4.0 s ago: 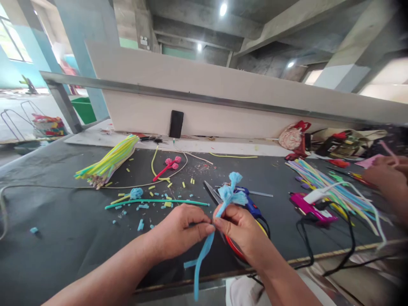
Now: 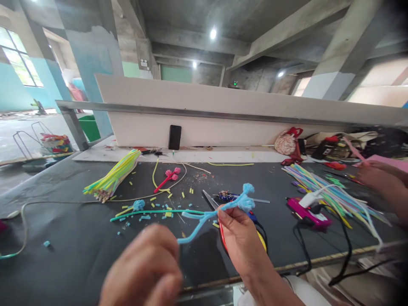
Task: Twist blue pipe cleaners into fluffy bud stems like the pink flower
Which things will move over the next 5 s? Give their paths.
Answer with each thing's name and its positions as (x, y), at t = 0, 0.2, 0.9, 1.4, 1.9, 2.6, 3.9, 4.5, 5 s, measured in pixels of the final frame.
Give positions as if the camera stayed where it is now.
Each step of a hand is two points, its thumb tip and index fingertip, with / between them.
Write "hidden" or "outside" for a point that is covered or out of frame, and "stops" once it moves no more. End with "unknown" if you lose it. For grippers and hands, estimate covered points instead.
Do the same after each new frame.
blue pipe cleaner stem with fluffy buds: (218, 212) (214, 223) outside (180, 301) (182, 282) outside outside (163, 281) (165, 305)
left hand: (188, 264)/(194, 267) (192, 255)/(191, 228) (175, 291)/(173, 294) (173, 296)/outside (173, 286)/outside (166, 302)/outside (157, 296)/outside (164, 284)/(153, 300) (165, 295)/(155, 302)
right hand: (220, 213)/(222, 214) (216, 223)/(217, 222) (175, 290)/outside (169, 295)/outside (184, 288)/(176, 304) outside (159, 305)/outside (175, 288)/outside (162, 296)/outside

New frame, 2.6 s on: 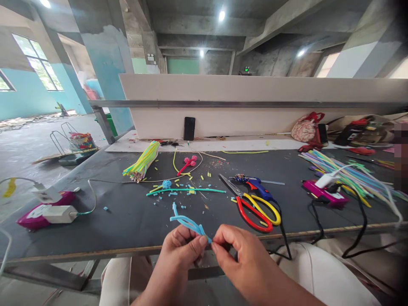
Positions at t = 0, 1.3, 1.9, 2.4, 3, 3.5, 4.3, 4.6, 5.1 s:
blue pipe cleaner stem with fluffy buds: (212, 242) (204, 246) (199, 231) (206, 240) (204, 233) (199, 244) (199, 241) (197, 261) (197, 242)
left hand: (208, 237)/(200, 248) (199, 236)/(193, 247) (201, 232)/(194, 242) (205, 233)/(198, 239) (202, 236)/(198, 243) (195, 238)/(194, 244) (198, 241)/(192, 251) (192, 253)/(185, 260) (196, 243)/(190, 252)
right hand: (213, 245)/(220, 256) (201, 242)/(204, 256) (210, 235)/(209, 250) (204, 233)/(204, 252) (211, 234)/(208, 251) (197, 241)/(200, 259) (205, 244)/(204, 260) (195, 254)/(196, 267) (206, 246)/(205, 260)

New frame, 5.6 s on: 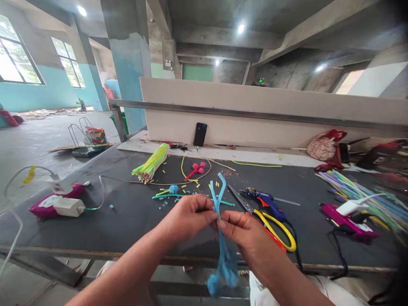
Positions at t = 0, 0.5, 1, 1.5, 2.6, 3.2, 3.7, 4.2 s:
blue pipe cleaner stem with fluffy buds: (220, 233) (226, 207) (220, 208) (225, 211) (226, 214) (221, 204) (231, 208) (229, 213)
left hand: (219, 215)/(212, 220) (222, 196)/(213, 200) (219, 199)/(211, 201) (221, 201)/(214, 205) (227, 209)/(222, 213) (224, 202)/(216, 207) (221, 200)/(220, 199) (224, 204)/(220, 207)
right hand: (216, 221)/(219, 232) (220, 199)/(225, 210) (220, 202)/(222, 216) (221, 204)/(220, 210) (223, 210)/(222, 222) (225, 211)/(228, 223) (227, 201)/(225, 209) (224, 207)/(223, 217)

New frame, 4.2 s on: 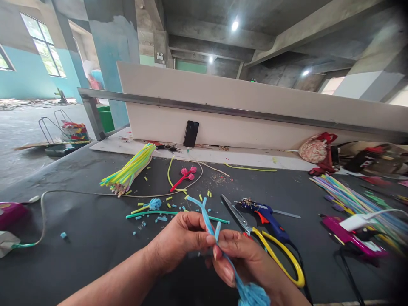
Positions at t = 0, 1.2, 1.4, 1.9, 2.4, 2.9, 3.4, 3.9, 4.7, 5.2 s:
blue pipe cleaner stem with fluffy buds: (224, 253) (223, 252) (223, 245) (228, 243) (223, 244) (227, 260) (217, 242) (213, 251) (208, 240) (207, 242)
left hand: (217, 240)/(212, 241) (215, 234)/(211, 238) (214, 227)/(211, 232) (205, 211)/(195, 225) (215, 226)/(212, 228) (219, 247)/(216, 241) (217, 242)/(210, 240) (213, 238)/(215, 238) (217, 228)/(213, 233) (220, 231)/(211, 234)
right hand: (217, 242)/(216, 258) (217, 239)/(213, 250) (219, 232)/(217, 241) (225, 229)/(225, 243) (220, 229)/(218, 239) (221, 251)/(221, 256) (220, 246)/(220, 261) (217, 234)/(215, 241) (221, 228)/(220, 240) (220, 235)/(224, 251)

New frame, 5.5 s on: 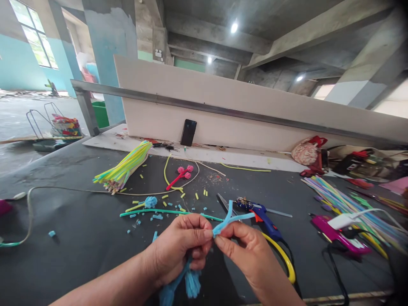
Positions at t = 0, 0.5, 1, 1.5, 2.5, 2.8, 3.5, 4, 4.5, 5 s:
blue pipe cleaner stem with fluffy buds: (204, 242) (206, 251) (207, 251) (211, 240) (212, 250) (211, 248) (218, 251) (222, 239) (222, 235) (225, 248)
left hand: (214, 235)/(210, 237) (214, 250)/(208, 248) (219, 240)/(217, 248) (224, 235)/(216, 248) (226, 242)/(220, 247) (223, 238)/(216, 251) (216, 225)/(223, 239) (237, 224)/(229, 224) (235, 223)/(228, 229) (239, 233)/(234, 241)
right hand: (217, 236)/(219, 245) (214, 239)/(219, 250) (218, 236)/(215, 240) (220, 231)/(220, 241) (222, 232)/(226, 236) (220, 234)/(225, 240) (225, 226)/(229, 230) (231, 215)/(234, 224) (234, 221)/(237, 227) (234, 229)/(239, 234)

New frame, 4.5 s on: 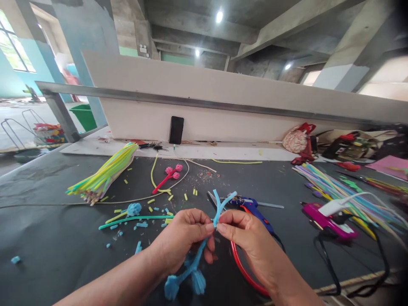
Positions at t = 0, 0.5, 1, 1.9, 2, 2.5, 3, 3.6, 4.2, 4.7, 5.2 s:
blue pipe cleaner stem with fluffy buds: (205, 241) (206, 256) (205, 241) (205, 243) (205, 244) (205, 255) (207, 258) (207, 254) (209, 265) (212, 271) (209, 262)
left hand: (219, 226)/(212, 232) (220, 238)/(216, 247) (220, 227)/(212, 234) (221, 232)/(213, 234) (221, 231)/(211, 232) (220, 236)/(214, 246) (220, 238)/(217, 248) (226, 244)/(216, 238) (223, 243)/(217, 255) (229, 253)/(222, 257) (225, 240)/(216, 248)
right hand: (217, 224)/(221, 229) (217, 233)/(223, 237) (217, 223)/(220, 231) (218, 223)/(220, 227) (217, 223)/(221, 229) (217, 233)/(221, 238) (219, 234)/(220, 233) (220, 227)/(224, 232) (222, 240)/(227, 244) (226, 245)/(229, 246) (222, 235)/(228, 240)

